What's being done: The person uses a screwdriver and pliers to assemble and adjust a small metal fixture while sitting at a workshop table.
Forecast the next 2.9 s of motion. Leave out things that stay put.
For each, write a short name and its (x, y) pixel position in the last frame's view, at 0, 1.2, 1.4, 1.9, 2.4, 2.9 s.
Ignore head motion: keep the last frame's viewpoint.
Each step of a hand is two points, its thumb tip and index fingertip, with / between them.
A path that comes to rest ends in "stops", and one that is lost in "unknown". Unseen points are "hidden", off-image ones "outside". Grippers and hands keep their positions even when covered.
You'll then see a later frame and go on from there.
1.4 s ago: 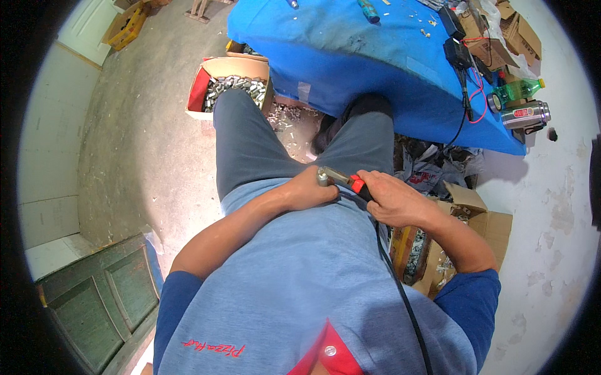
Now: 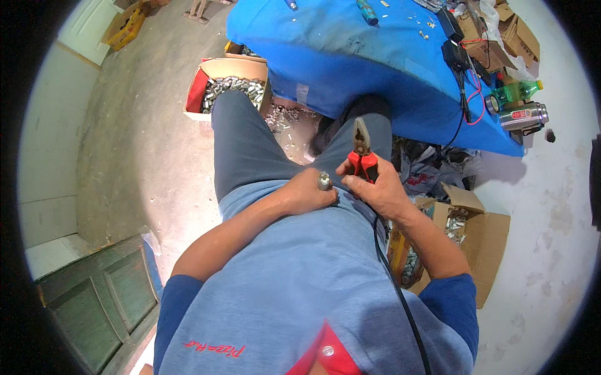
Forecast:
red-handled pliers: (362, 156) (336, 152) (338, 150) (336, 151) (333, 150) (347, 158)
left hand: (334, 195)/(323, 199) (333, 194)/(332, 192) (333, 194)/(333, 191) (334, 195)/(331, 192) (333, 195)/(331, 194) (331, 191)/(326, 192)
right hand: (348, 179)/(347, 169) (329, 172)/(327, 164) (328, 171)/(326, 163) (328, 172)/(326, 165) (328, 172)/(325, 165) (334, 178)/(333, 172)

